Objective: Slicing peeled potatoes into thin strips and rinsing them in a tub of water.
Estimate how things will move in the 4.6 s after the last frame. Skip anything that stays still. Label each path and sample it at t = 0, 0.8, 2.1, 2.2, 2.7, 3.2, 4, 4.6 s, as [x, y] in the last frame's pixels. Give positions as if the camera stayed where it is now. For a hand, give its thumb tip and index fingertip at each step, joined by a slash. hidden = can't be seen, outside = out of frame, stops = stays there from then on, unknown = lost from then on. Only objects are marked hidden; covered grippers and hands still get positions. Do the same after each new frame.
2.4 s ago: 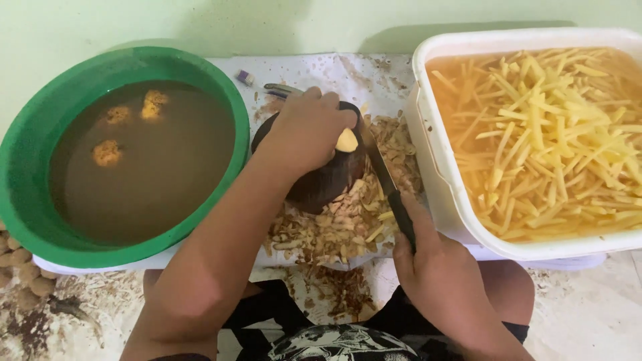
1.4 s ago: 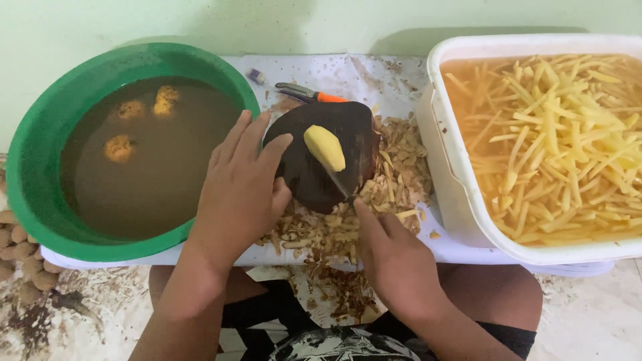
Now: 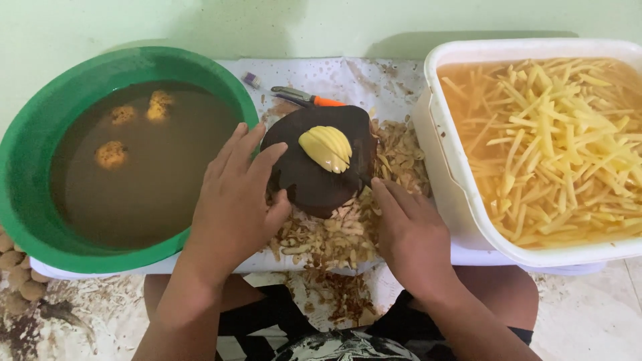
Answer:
black-handled kitchen knife: [361, 176] [360, 174] [397, 220] [394, 215] [347, 229] [347, 192] [328, 196] [334, 201]
bunch of cut potato pieces: hidden hidden [319, 158] [318, 156] [290, 191] [288, 186] [304, 173] [308, 175]
left hand: [281, 193]/[280, 147] [283, 193]/[281, 148] [297, 157]/[306, 150] [294, 167]/[303, 147] [268, 216]/[264, 194] [285, 211]/[282, 176] [308, 192]/[302, 178] [308, 195]/[303, 172]
right hand: [386, 220]/[378, 179] [384, 216]/[377, 177] [415, 278]/[416, 237] [412, 274]/[413, 233] [376, 263]/[363, 231] [375, 215]/[368, 200] [350, 244]/[344, 202] [363, 254]/[355, 212]

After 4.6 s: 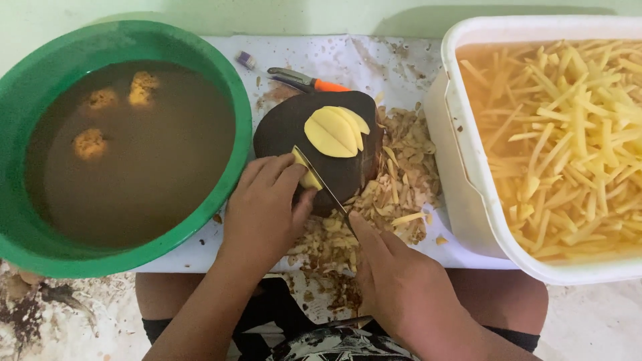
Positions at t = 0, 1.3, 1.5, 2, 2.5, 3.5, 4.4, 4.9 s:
black-handled kitchen knife: [335, 203] [333, 200] [333, 205] [325, 190] [341, 209] [326, 196] [349, 194] [345, 191]
left hand: [306, 194]/[301, 168] [308, 196]/[297, 175] [306, 198]/[299, 174] [308, 197]/[299, 170] [308, 195]/[296, 173] [304, 197]/[295, 174] [305, 198]/[309, 172] [323, 196]/[305, 169]
right hand: [366, 261]/[358, 215] [357, 258]/[356, 210] [363, 275]/[357, 228] [353, 256]/[346, 203] [368, 268]/[368, 221] [351, 251]/[348, 208] [378, 249]/[376, 204] [372, 248]/[369, 204]

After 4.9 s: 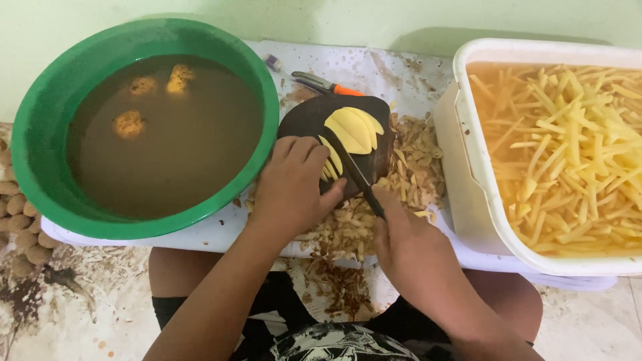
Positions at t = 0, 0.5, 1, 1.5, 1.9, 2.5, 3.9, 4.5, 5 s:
black-handled kitchen knife: [359, 178] [359, 181] [358, 178] [357, 166] [357, 168] [365, 176] [352, 193] [347, 166] [348, 189]
left hand: [339, 180]/[325, 154] [340, 179]/[328, 148] [342, 180]/[330, 145] [341, 178]/[329, 145] [339, 181]/[329, 152] [336, 180]/[330, 156] [329, 185]/[320, 155] stops
right hand: [381, 230]/[381, 190] [376, 233]/[376, 189] [378, 232]/[379, 188] [372, 207]/[379, 168] [382, 219]/[381, 176] [392, 230]/[392, 185] [368, 241]/[370, 199] [367, 212]/[367, 170] [370, 238]/[369, 197]

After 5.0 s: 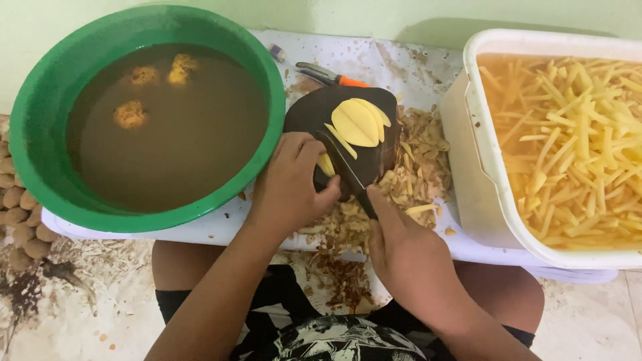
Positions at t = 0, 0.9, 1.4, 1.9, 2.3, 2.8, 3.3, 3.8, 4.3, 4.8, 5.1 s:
black-handled kitchen knife: [354, 182] [349, 177] [349, 168] [353, 165] [343, 184] [336, 186] [329, 176] [341, 173] [349, 191] [381, 181] [384, 184]
left hand: [332, 178]/[322, 152] [327, 177]/[317, 143] [330, 176]/[318, 145] [326, 180]/[320, 158] [319, 181]/[311, 165] [316, 181]/[311, 165] [315, 181]/[312, 168] [319, 186]/[310, 157] [342, 200]/[328, 137] [324, 181]/[324, 168] [326, 176]/[323, 159]
right hand: [376, 231]/[376, 190] [373, 225]/[371, 187] [370, 220]/[370, 176] [378, 214]/[377, 172] [363, 232]/[364, 191] [361, 242]/[356, 196] [356, 230]/[347, 184] [366, 225]/[359, 183] [368, 233]/[362, 198] [411, 226]/[401, 192] [411, 218]/[404, 195]

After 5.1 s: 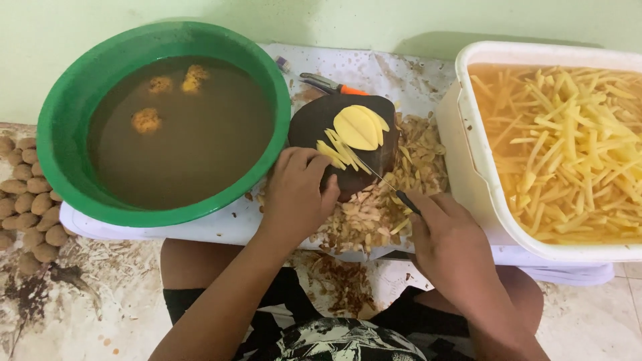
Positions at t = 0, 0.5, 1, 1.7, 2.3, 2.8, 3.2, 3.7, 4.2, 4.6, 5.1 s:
black-handled kitchen knife: [387, 185] [377, 178] [368, 186] [567, 147] [564, 163] [573, 176] [626, 179] [575, 196] [494, 220] [385, 180] [366, 185]
bunch of cut potato pieces: [340, 151] [340, 156] [340, 150] [542, 94] hidden hidden hidden hidden hidden hidden hidden
flat yellow potato slice: hidden hidden hidden hidden hidden hidden hidden [356, 142] [345, 150] [335, 157] [341, 159]
left hand: [333, 178]/[331, 162] [333, 176]/[329, 157] [338, 169]/[332, 146] [360, 186]/[356, 153] [412, 174]/[441, 149] [530, 124]/[538, 123] [410, 95]/[426, 91] [358, 157]/[349, 131] [330, 162]/[335, 143] [341, 181]/[326, 155] [345, 179]/[338, 159]
right hand: [414, 216]/[407, 195] [402, 201]/[390, 185] [393, 203]/[376, 189] [592, 203]/[599, 166] [593, 212]/[598, 182] [597, 223]/[604, 190] [635, 237]/outside [582, 259]/[583, 224] [508, 277]/[522, 245] [404, 230]/[402, 186] [383, 230]/[385, 192]

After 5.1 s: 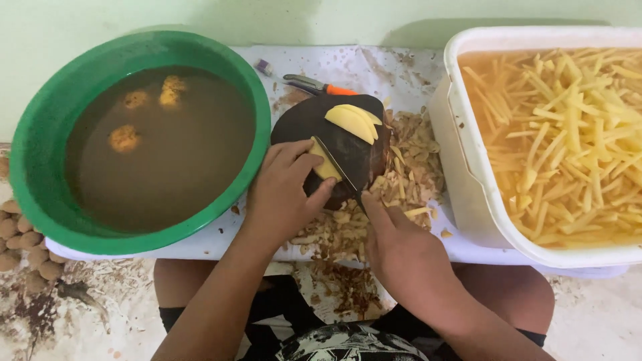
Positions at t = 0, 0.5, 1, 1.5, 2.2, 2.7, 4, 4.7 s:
black-handled kitchen knife: [352, 188] [347, 184] [345, 187] [339, 177] [344, 183] [338, 181] [340, 185] [335, 170]
left hand: [329, 183]/[319, 162] [327, 182]/[318, 148] [329, 183]/[322, 141] [327, 184]/[317, 155] [326, 185]/[317, 160] [327, 184]/[320, 153] [322, 185]/[315, 160] [320, 183]/[314, 163]
right hand: [372, 234]/[372, 194] [370, 237]/[367, 191] [374, 247]/[362, 195] [361, 233]/[357, 186] [368, 239]/[364, 192] [365, 240]/[354, 192] [365, 245]/[360, 197] [358, 218]/[359, 174]

